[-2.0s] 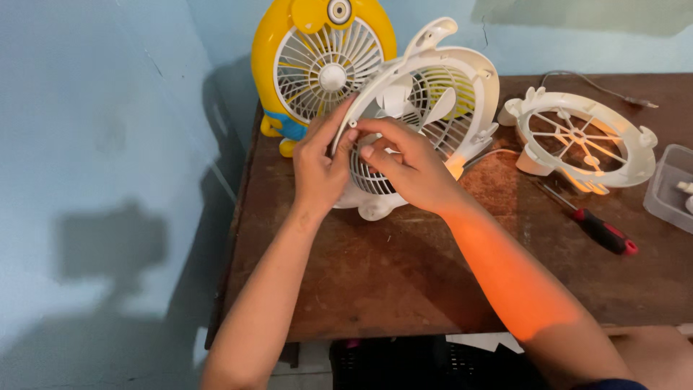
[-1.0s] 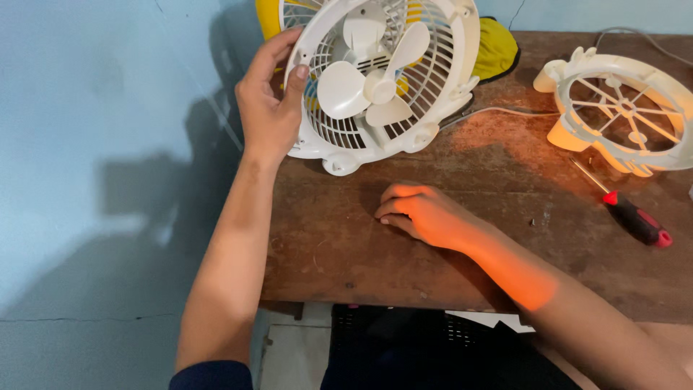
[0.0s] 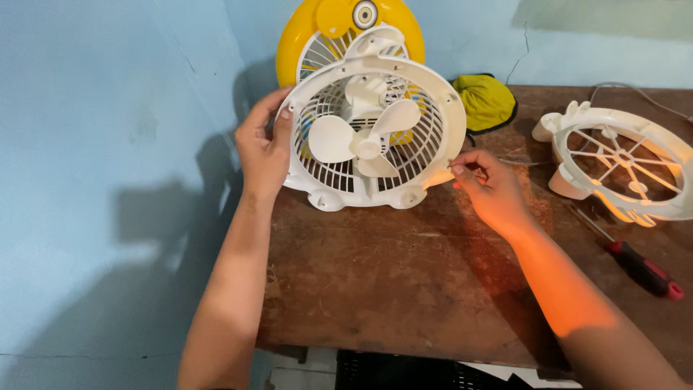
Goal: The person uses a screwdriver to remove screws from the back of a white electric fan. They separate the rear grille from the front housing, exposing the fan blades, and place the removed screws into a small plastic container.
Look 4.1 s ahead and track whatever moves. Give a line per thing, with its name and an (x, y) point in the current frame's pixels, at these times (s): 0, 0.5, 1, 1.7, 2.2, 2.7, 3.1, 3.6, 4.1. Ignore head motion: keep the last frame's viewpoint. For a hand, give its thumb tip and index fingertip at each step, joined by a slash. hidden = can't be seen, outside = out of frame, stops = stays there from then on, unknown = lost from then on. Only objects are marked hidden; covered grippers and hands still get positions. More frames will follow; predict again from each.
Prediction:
white fan body with blades: (371, 132) (356, 136) stops
left hand: (290, 108)/(289, 89) (302, 144)/(306, 131) (505, 219)/(512, 207) (481, 220)/(496, 220) (480, 216)/(490, 219) (455, 196)/(469, 206) (448, 189)/(458, 194) (443, 189)/(448, 184) (443, 184)/(449, 179)
right hand: (456, 167)/(454, 164) (459, 165)/(457, 160) (510, 214)/(518, 207) (520, 278)/(513, 268) (504, 252)/(504, 245) (486, 187)/(480, 181) (484, 172)/(475, 170) (456, 171)/(452, 166) (467, 172)/(463, 162)

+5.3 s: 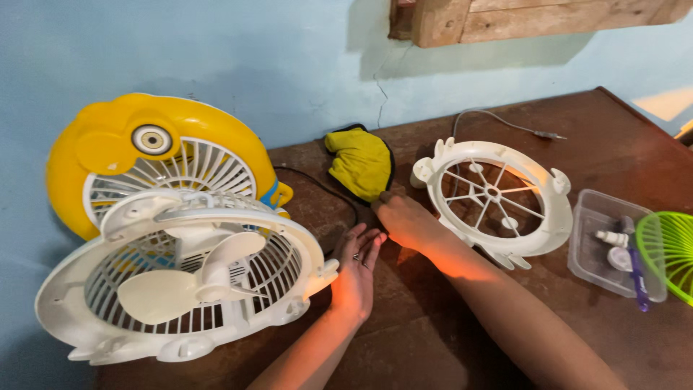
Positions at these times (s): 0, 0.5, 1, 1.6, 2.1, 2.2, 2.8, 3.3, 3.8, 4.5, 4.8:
white spoked fan cover: (493, 195) (493, 195) (484, 199) (397, 190) (389, 187) stops
small metal screws: (358, 257) (374, 264) (390, 272) (392, 273) (409, 243) (410, 239) (407, 204) (405, 178) (405, 184) (622, 241) (613, 245)
left hand: (350, 237)/(363, 227) (388, 235)/(402, 238) (391, 233)/(405, 244) (394, 241)/(406, 253) (415, 219)/(426, 224) (417, 215)/(428, 219) (406, 184)/(416, 183) (404, 155)/(414, 155) (406, 163)/(414, 161) (603, 217)/(617, 226) (638, 237)/(645, 244)
right hand: (384, 227)/(379, 210) (417, 248)/(411, 242) (463, 258)/(464, 225) (421, 268)/(401, 241) (483, 265)/(480, 257) (478, 268)/(471, 261) (440, 185)/(431, 178) (437, 181)/(438, 179) (433, 175)/(429, 169) (658, 252)/(655, 244) (656, 275)/(656, 264)

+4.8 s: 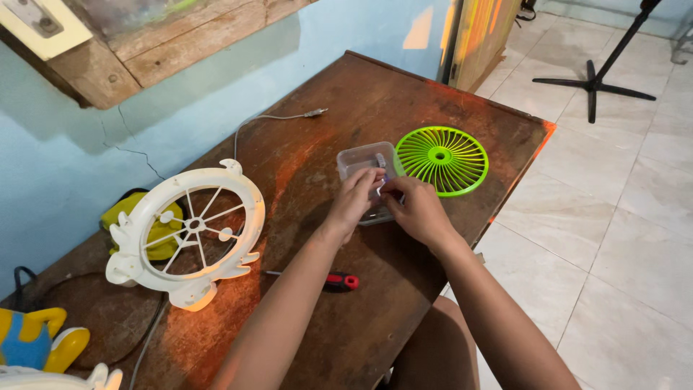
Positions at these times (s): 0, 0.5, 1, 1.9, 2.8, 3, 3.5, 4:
white spoked fan cover: (195, 226) (195, 226) (198, 221) (224, 206) (248, 302) stops
small metal screws: (359, 188) (357, 198) (355, 208) (355, 208) (355, 208) (355, 208) hidden hidden
left hand: (370, 172)/(384, 173) (345, 214)/(353, 205) (220, 291)/(228, 253) (125, 339)/(123, 308) outside outside/(199, 388) (151, 312)/(132, 296) (149, 296)/(113, 276)
right hand: (386, 197)/(384, 189) (372, 218)/(366, 209) (298, 301)/(283, 284) (286, 244)/(298, 207) (298, 303)/(314, 272) (315, 286)/(322, 267) (173, 272)/(158, 246) (157, 245)/(152, 240)

